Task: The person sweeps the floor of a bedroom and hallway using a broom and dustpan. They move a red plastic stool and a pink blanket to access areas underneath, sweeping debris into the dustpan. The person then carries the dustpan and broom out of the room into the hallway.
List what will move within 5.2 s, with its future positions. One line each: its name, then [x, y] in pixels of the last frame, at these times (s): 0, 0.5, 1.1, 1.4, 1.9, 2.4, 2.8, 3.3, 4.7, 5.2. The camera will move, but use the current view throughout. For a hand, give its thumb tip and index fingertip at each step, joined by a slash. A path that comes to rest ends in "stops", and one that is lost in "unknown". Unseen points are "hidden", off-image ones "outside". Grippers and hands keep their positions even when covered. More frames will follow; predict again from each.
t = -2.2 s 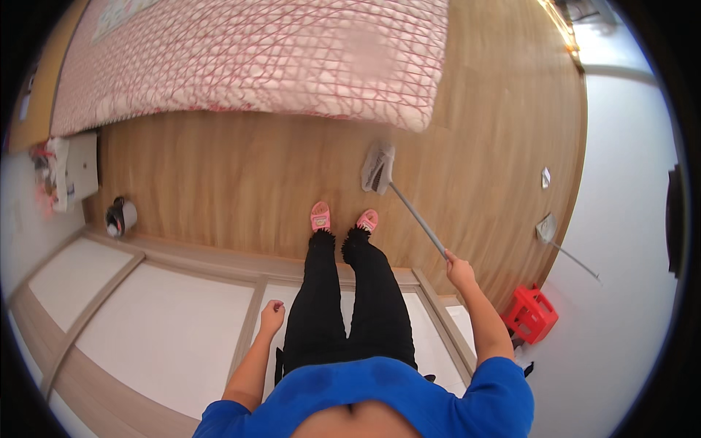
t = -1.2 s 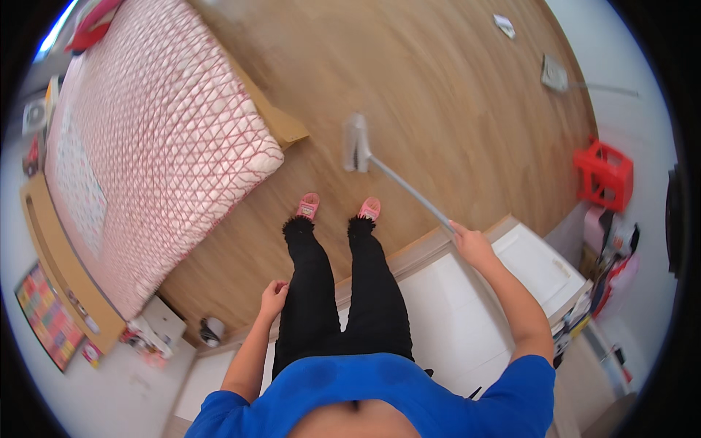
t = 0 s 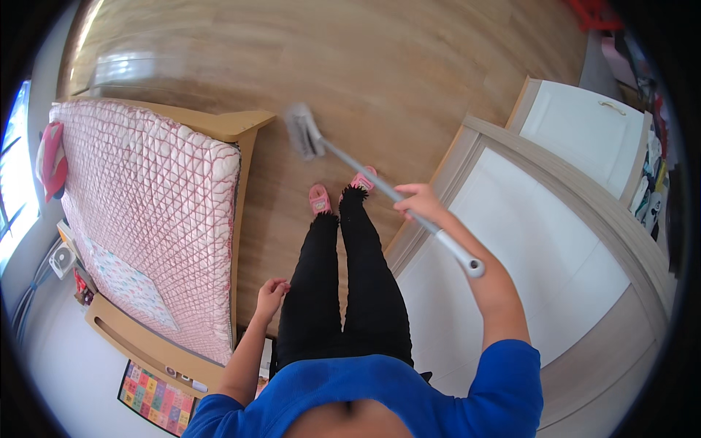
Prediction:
grey long-handled broom: [372, 178] [385, 153] [332, 179] [335, 264] [322, 315] [327, 224] [327, 257] [338, 233] [361, 255] [334, 255]
left hand: [283, 283]/[286, 279] [268, 257]/[271, 254] [242, 231]/[246, 232] [280, 344]/[278, 339] [284, 331]/[282, 327] [253, 252]/[261, 241] [242, 298]/[252, 288] [260, 273]/[273, 254] [253, 303]/[268, 283] [272, 272]/[281, 260]
right hand: [394, 206]/[391, 190] [409, 194]/[409, 174] [323, 266]/[325, 258] [305, 317]/[304, 315] [301, 301]/[299, 302] [301, 200]/[298, 201] [295, 240]/[291, 244] [309, 217]/[309, 218] [339, 241]/[328, 250] [315, 233]/[312, 237]

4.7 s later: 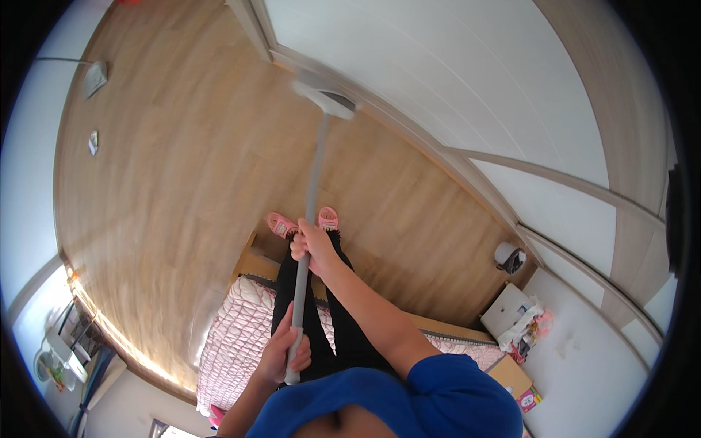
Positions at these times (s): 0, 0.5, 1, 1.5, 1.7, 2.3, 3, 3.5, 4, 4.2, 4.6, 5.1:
grey long-handled broom: [311, 203] [338, 222] [158, 186] [148, 186] [116, 175] [115, 151] [179, 187] [121, 124] [136, 190] [125, 177] [85, 111] [88, 89]
left hand: [293, 330]/[296, 306] [296, 296]/[305, 281] [128, 265]/[140, 249] [108, 239]/[123, 233] [93, 236]/[105, 228] [106, 183]/[117, 180] [239, 194]/[240, 214] [194, 164]/[190, 184] [156, 155]/[159, 170] [143, 160]/[147, 174] [131, 149]/[138, 165] [125, 94]/[131, 113]
right hand: [302, 220]/[307, 233] [331, 231]/[332, 235] [170, 202]/[172, 203] [164, 197]/[165, 196] [132, 185]/[134, 185] [135, 148]/[138, 149] [179, 173]/[184, 173] [119, 117]/[124, 115] [134, 181]/[141, 183] [122, 165]/[128, 170] [81, 95]/[86, 100] [84, 73]/[91, 80]

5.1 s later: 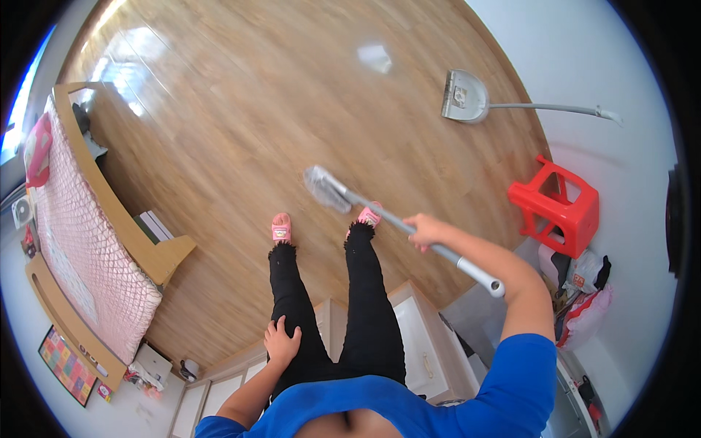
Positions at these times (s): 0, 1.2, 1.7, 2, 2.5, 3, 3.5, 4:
grey long-handled broom: [392, 219] [385, 84] [475, 118] [521, 182] [554, 192] [539, 173] [520, 124] [457, 65]
grey long-handled dustpan: [467, 97] [467, 97] [467, 97] [467, 97] [467, 99] [448, 101] [379, 132] [317, 136]
left hand: [297, 330]/[282, 317] [333, 271]/[320, 258] [427, 89]/[428, 85] [547, 99]/[548, 81] [567, 109]/[561, 105] [545, 114]/[545, 112] [445, 135]/[444, 142] [324, 170]/[324, 180]
right hand: [415, 239]/[403, 223] [392, 97]/[391, 86] [496, 173]/[490, 169] [531, 229]/[526, 228] [551, 214]/[554, 208] [542, 203]/[542, 192] [524, 141]/[524, 133] [470, 80]/[459, 77]

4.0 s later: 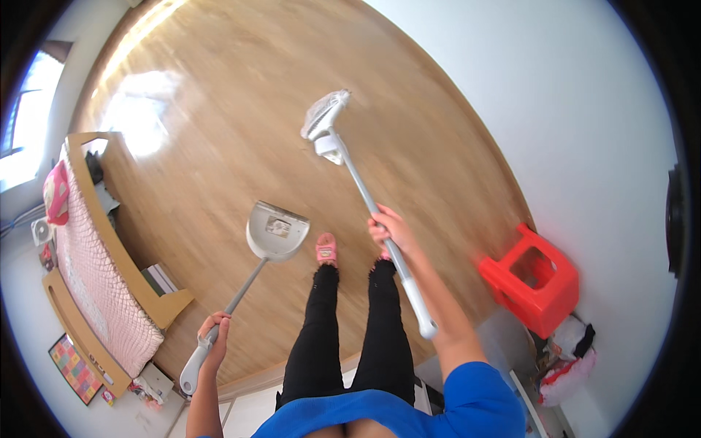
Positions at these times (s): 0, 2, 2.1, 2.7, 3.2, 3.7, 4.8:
grey long-handled broom: [366, 197] [300, 249] [334, 264] [331, 298] [419, 295] [457, 332] [409, 321]
grey long-handled dustpan: [276, 233] [250, 260] [250, 259] [258, 252] [294, 251] [367, 251] [377, 229]
white crumpled paper packaging: [328, 147] [429, 233] [429, 233] [429, 233] [429, 233] [429, 233] [373, 224]
left hand: [226, 320]/[227, 325] [193, 349]/[194, 352] [192, 346]/[193, 349] [194, 344]/[194, 347] [244, 352]/[242, 354] [344, 333]/[341, 332] [375, 298]/[370, 296]
right hand: [375, 216]/[370, 208] [307, 267]/[307, 251] [338, 284]/[341, 267] [342, 317]/[341, 300] [421, 315]/[423, 299] [457, 357]/[461, 341] [406, 348]/[410, 331]

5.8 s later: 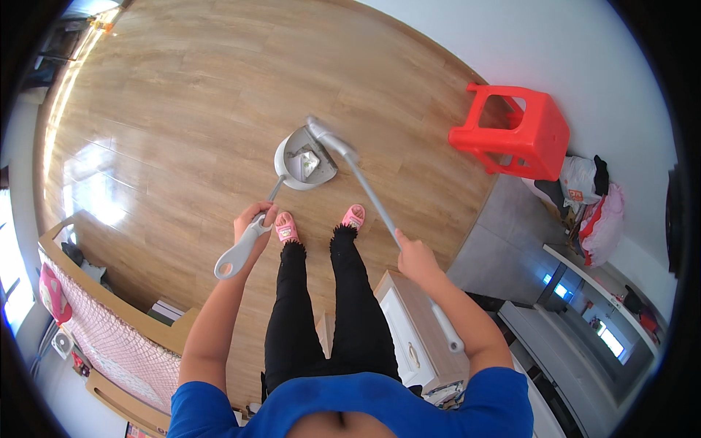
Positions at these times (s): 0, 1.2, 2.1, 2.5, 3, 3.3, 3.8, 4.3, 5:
grey long-handled broom: [380, 210] [405, 222] [471, 242] [471, 230] [501, 241] [506, 235] [522, 236] [527, 233] [496, 122]
grey long-handled dustpan: [303, 160] [241, 135] [379, 119] [399, 137] [403, 138] stops
red plastic stool: [512, 131] [512, 131] [512, 131] [512, 131] [512, 131] [512, 131] [510, 130] [505, 129] [497, 55]
white crumpled paper packaging: [303, 164] [227, 136] [347, 116] [376, 139] [379, 144] stops
left hand: [272, 207]/[270, 208] [107, 283]/[120, 286] [271, 180]/[277, 190] [341, 165]/[341, 175] [367, 175]/[353, 169] [384, 182]/[365, 183] [526, 123]/[501, 107] [531, 118]/[519, 112] [506, 41]/[467, 32]
right hand: [404, 253]/[399, 229] [411, 245]/[409, 234] [468, 257]/[467, 249] [476, 253]/[473, 243] [500, 263]/[500, 260] [509, 261]/[507, 256] [530, 267]/[525, 260] [537, 267]/[530, 261] [498, 133]/[493, 130]

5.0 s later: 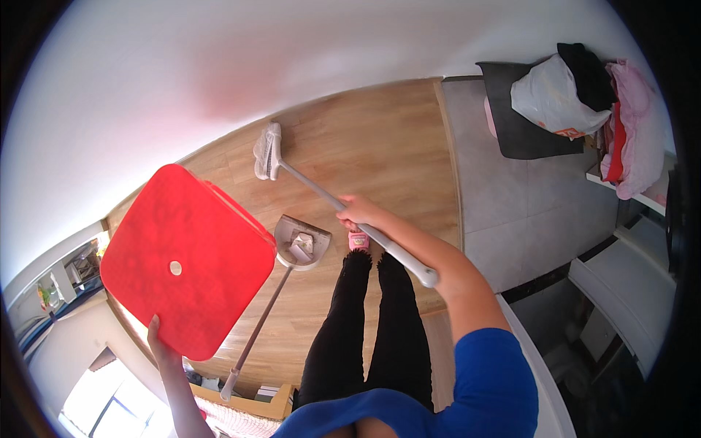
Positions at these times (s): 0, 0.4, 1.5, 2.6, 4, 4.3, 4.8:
grey long-handled broom: [331, 199] [427, 185] [409, 203] [410, 198] [490, 228] [496, 186] [493, 196]
red plastic stool: [187, 261] [183, 283] hidden [229, 218] [347, 159] [347, 151] [337, 158]
left hand: [154, 316]/[160, 302] [146, 328]/[155, 318] unknown
right hand: [339, 215]/[337, 209] [436, 209]/[437, 192] [411, 220]/[413, 204] [418, 217]/[417, 197] [490, 251]/[491, 236] [497, 192]/[493, 184] [496, 207]/[492, 200]

